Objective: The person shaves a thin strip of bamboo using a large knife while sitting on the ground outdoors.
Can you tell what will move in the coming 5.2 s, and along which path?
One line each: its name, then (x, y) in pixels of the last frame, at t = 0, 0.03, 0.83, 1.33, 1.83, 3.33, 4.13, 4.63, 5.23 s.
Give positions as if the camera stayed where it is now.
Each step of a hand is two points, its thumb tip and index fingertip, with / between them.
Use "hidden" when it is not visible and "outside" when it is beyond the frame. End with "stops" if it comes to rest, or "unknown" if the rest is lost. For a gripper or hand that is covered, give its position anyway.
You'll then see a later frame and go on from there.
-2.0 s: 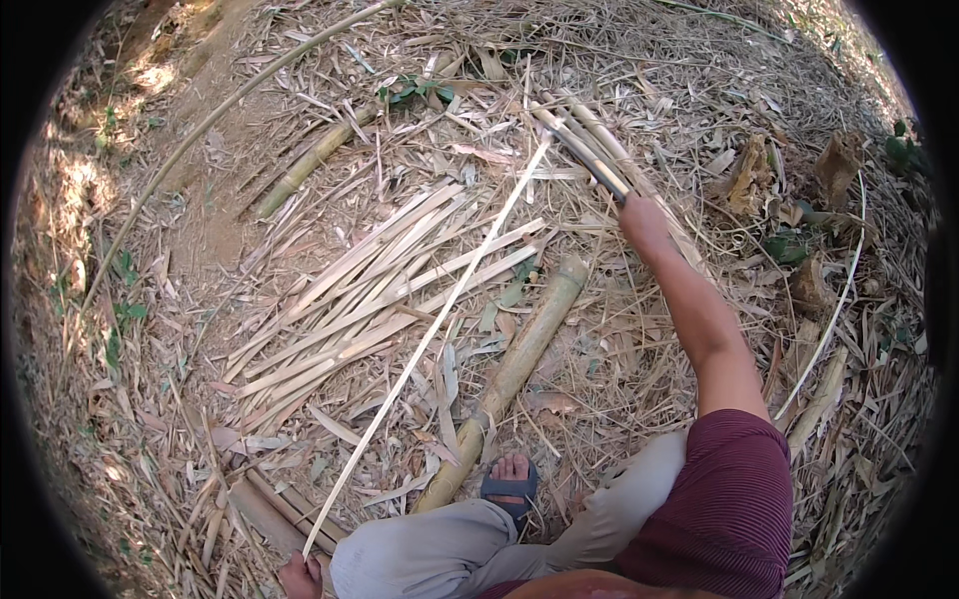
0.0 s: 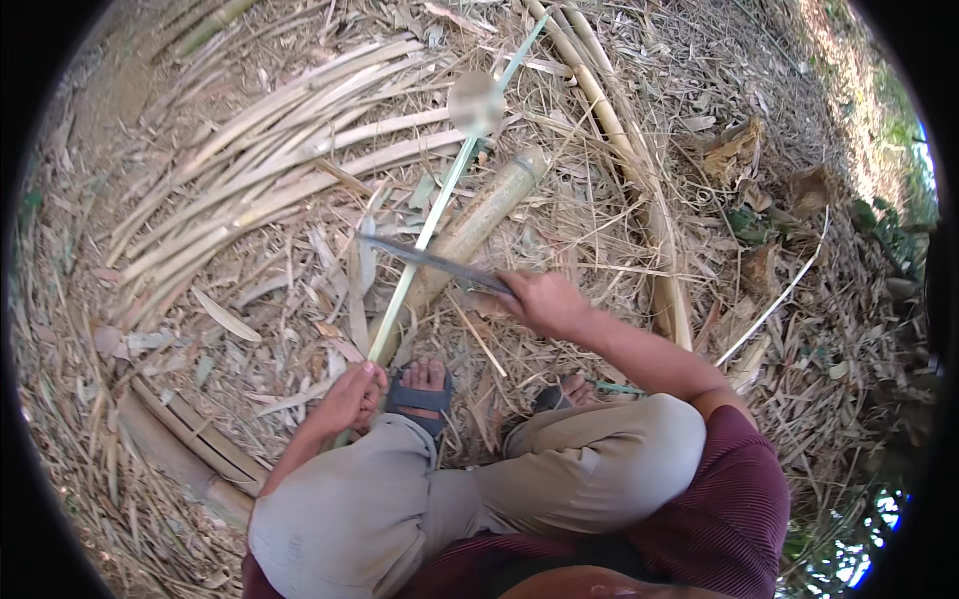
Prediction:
large knife: (454, 270) (456, 282) (435, 329) (437, 336) (442, 311) (511, 171) (420, 289) (548, 171) (450, 290)
thin bamboo strip: (405, 282) (412, 278) (421, 318) (418, 354) (419, 349) (402, 293) (428, 271) (433, 302) (442, 272)
left hand: (364, 373)/(376, 399) (372, 369)/(384, 394) (410, 370)/(409, 380) (409, 383)/(415, 404) (411, 378)/(417, 400) (350, 389)/(339, 401) (426, 304)/(428, 316) (436, 314)/(435, 332) (434, 311)/(434, 330)
right hand: (500, 290)/(507, 271) (504, 308)/(510, 284) (475, 335)/(497, 320) (472, 343)/(495, 321) (478, 310)/(501, 296) (450, 208)/(485, 214) (482, 309)/(494, 291) (560, 223)/(566, 227) (512, 271)/(515, 263)

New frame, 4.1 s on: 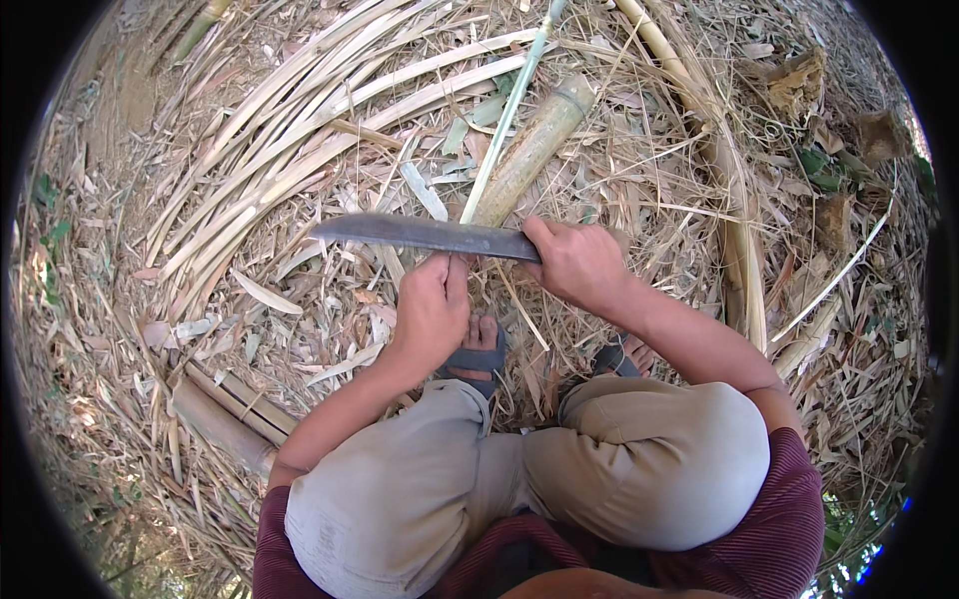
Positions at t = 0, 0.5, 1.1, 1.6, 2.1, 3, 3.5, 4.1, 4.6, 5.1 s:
large knife: (457, 238) (594, 94) (491, 237) (499, 212) (502, 203) (470, 274) (507, 230) (526, 218) (602, 134) (566, 239)
thin bamboo strip: (463, 219) (470, 253) (477, 219) (470, 246) (471, 259) (493, 261) (496, 272) (479, 273) (464, 282) (423, 248)
left hand: (462, 257)/(467, 268) (474, 268)/(476, 286) (471, 265)/(473, 285) (472, 262)/(477, 288) (473, 286)/(471, 319) (484, 278)/(491, 293) (490, 280)/(498, 305) (477, 288)/(479, 316) (459, 294)/(462, 326) (418, 262)/(425, 284)
right hand: (530, 256)/(541, 236) (613, 154)/(622, 157) (560, 211)/(564, 202) (566, 233)/(573, 228) (583, 196)/(584, 190) (520, 310)/(545, 269) (546, 255)/(570, 253) (565, 232)/(594, 224) (629, 169)/(642, 184) (580, 281)/(600, 293)

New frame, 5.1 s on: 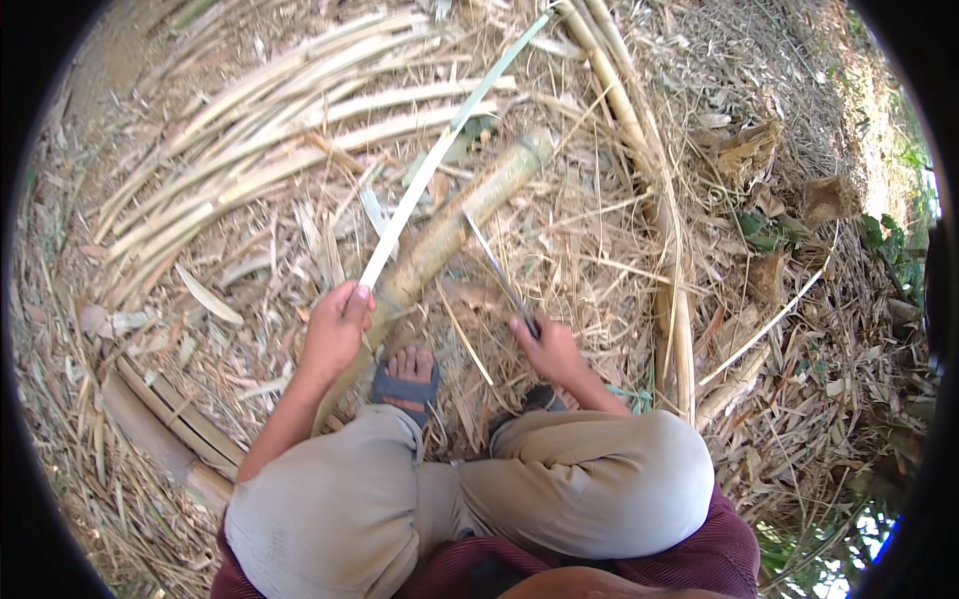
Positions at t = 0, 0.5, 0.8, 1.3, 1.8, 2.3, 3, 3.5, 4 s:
large knife: (505, 282) (528, 290) (528, 258) (624, 230) (533, 344) (455, 446) (523, 541) outside hidden
thin bamboo strip: (372, 276) (273, 286) (213, 372) (194, 333) (224, 345) (231, 337) (220, 297) (147, 317) hidden
left hand: (366, 288)/(370, 311) (293, 291)/(291, 274) (262, 317)/(253, 312) (136, 404)/(132, 407) (148, 412)/(145, 412) (156, 410)/(153, 410) (161, 396)/(153, 393) (134, 368)/(143, 370) unknown
right hand: (516, 322)/(534, 335) (529, 339)/(547, 339) (547, 332)/(560, 323) (650, 274)/(683, 288) (551, 385)/(601, 408) (445, 497)/(482, 521) (503, 576)/(529, 580) outside unknown

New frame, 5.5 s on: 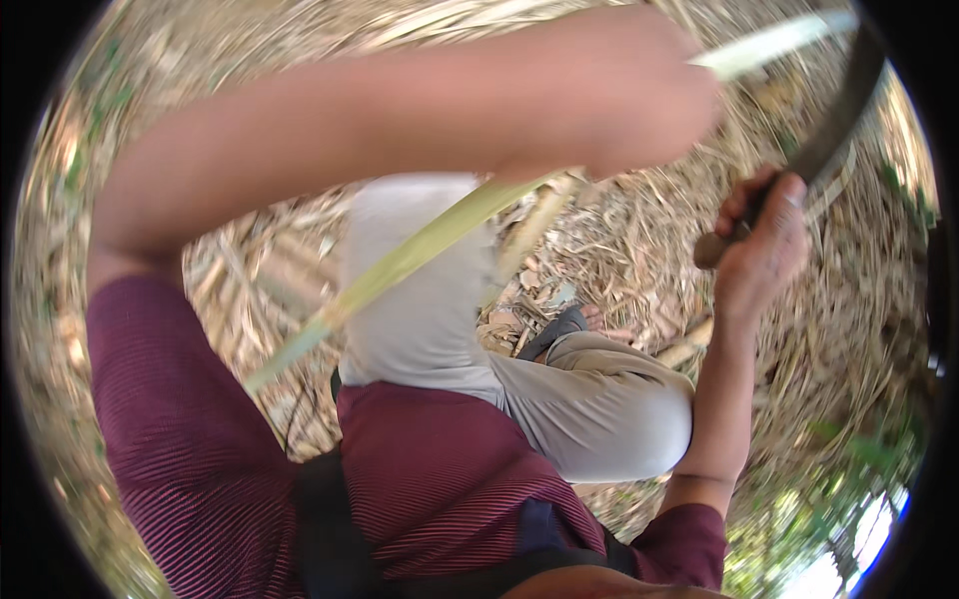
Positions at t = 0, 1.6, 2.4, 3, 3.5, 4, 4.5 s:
large knife: (827, 135) (686, 52) (636, 218) (691, 174) (645, 219) (645, 233) (672, 214)
thin bamboo strip: (524, 180) (688, 106) (645, 170) (666, 183) (623, 235) (669, 238) (621, 236)
left hand: (713, 113)/(672, 130) (652, 63)/(634, 75) (652, 174)/(644, 187) (658, 185)/(638, 209) (614, 238)/(588, 257) (625, 249)/(602, 262) (585, 245)/(562, 261)
right hand: (793, 181)/(748, 179) (620, 45)/(608, 80) (603, 280)/(603, 305) (687, 249)/(707, 280) (651, 278)/(687, 297) (650, 289)/(696, 300) (674, 283)/(704, 305)

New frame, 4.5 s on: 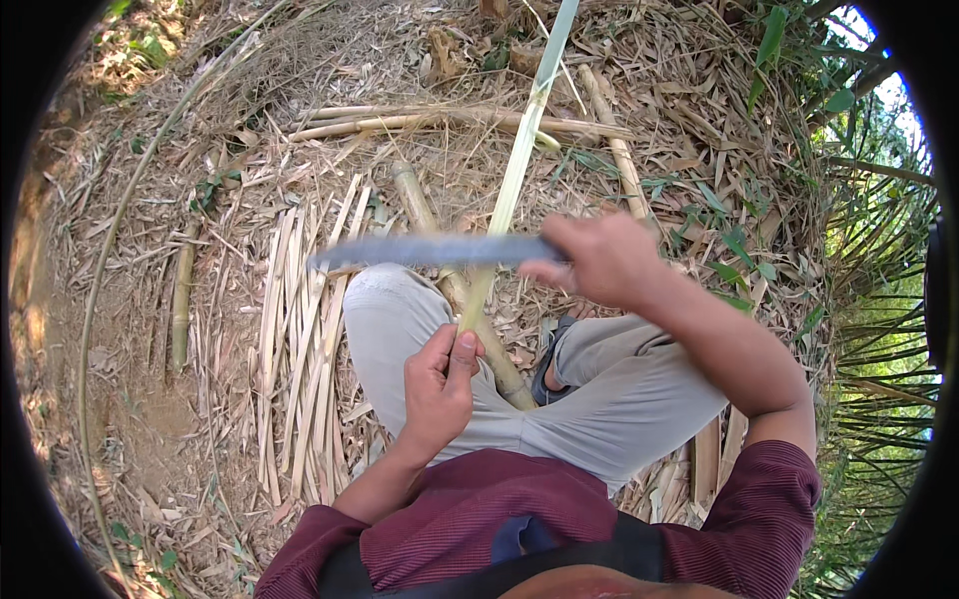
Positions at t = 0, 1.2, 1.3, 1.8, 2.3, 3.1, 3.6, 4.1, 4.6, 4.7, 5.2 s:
large knife: (472, 249) (529, 133) (517, 124) (543, 140) (593, 129) (585, 134) (579, 129) (554, 125) (532, 171) (531, 186) (531, 193)
thin bamboo strip: (477, 299) (474, 260) (474, 254) (541, 184) (533, 260) (528, 263) (505, 327) (497, 267) (527, 211) (535, 210) (551, 220)
left hand: (468, 335)/(479, 355) (414, 298)/(457, 299) (443, 250)/(479, 264) (538, 189)/(551, 189) (536, 249)/(546, 177) (500, 282)/(490, 215) (401, 372)/(383, 399) (392, 198)/(403, 202) (541, 183)/(558, 202) (544, 199)/(556, 221) (559, 226)/(558, 234)
right hand: (527, 270)/(567, 238) (497, 204)/(507, 209) (493, 208)/(507, 211) (549, 190)/(569, 209) (558, 174)/(580, 186) (547, 184)/(572, 193) (543, 184)/(570, 192) (518, 190)/(546, 203) (569, 203)/(602, 208) (565, 215)/(604, 210) (576, 212)/(610, 201)

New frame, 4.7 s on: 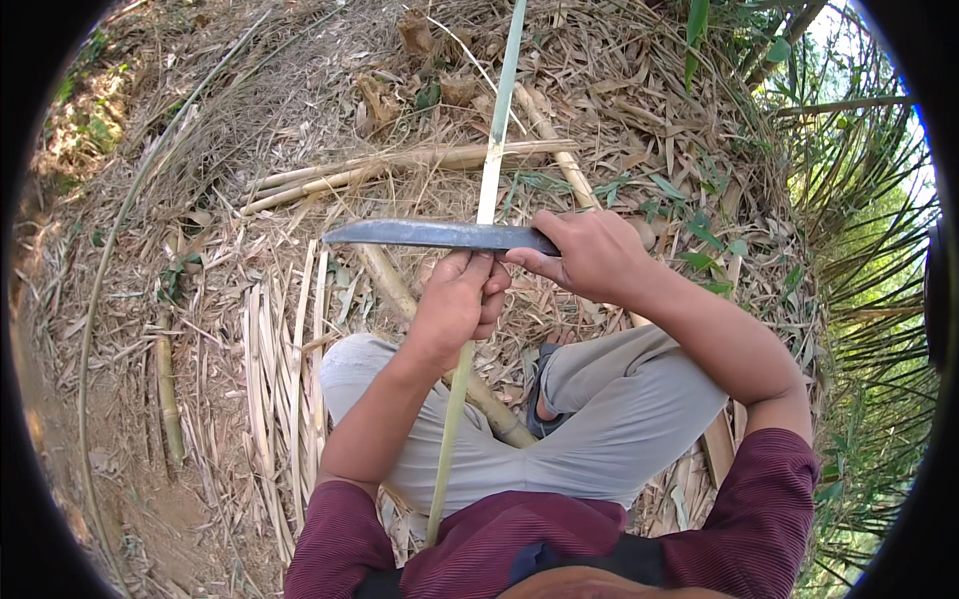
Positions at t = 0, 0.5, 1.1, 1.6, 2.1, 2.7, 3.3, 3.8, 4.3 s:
large knife: (472, 237) (475, 242) (517, 167) (485, 188) (543, 117) (520, 156) (441, 260) (454, 255) (525, 160)
thin bamboo strip: (481, 262) (501, 266) (491, 261) (481, 252) (475, 263) (477, 294) (465, 279) (473, 276) (495, 282)
left hand: (488, 248)/(505, 268) (509, 271)/(511, 279) (497, 269)/(499, 281) (483, 261)/(497, 284) (485, 269)/(496, 299) (461, 248)/(501, 268) (469, 259)/(478, 270) (476, 269)/(491, 274) (497, 283)/(511, 288)
right hand: (512, 260)/(553, 242) (525, 252)/(558, 231) (546, 203)/(578, 196) (537, 227)/(572, 211) (563, 164)/(587, 166) (492, 197)/(509, 202) (498, 271)/(515, 244) (525, 251)/(530, 236) (573, 207)/(583, 207)

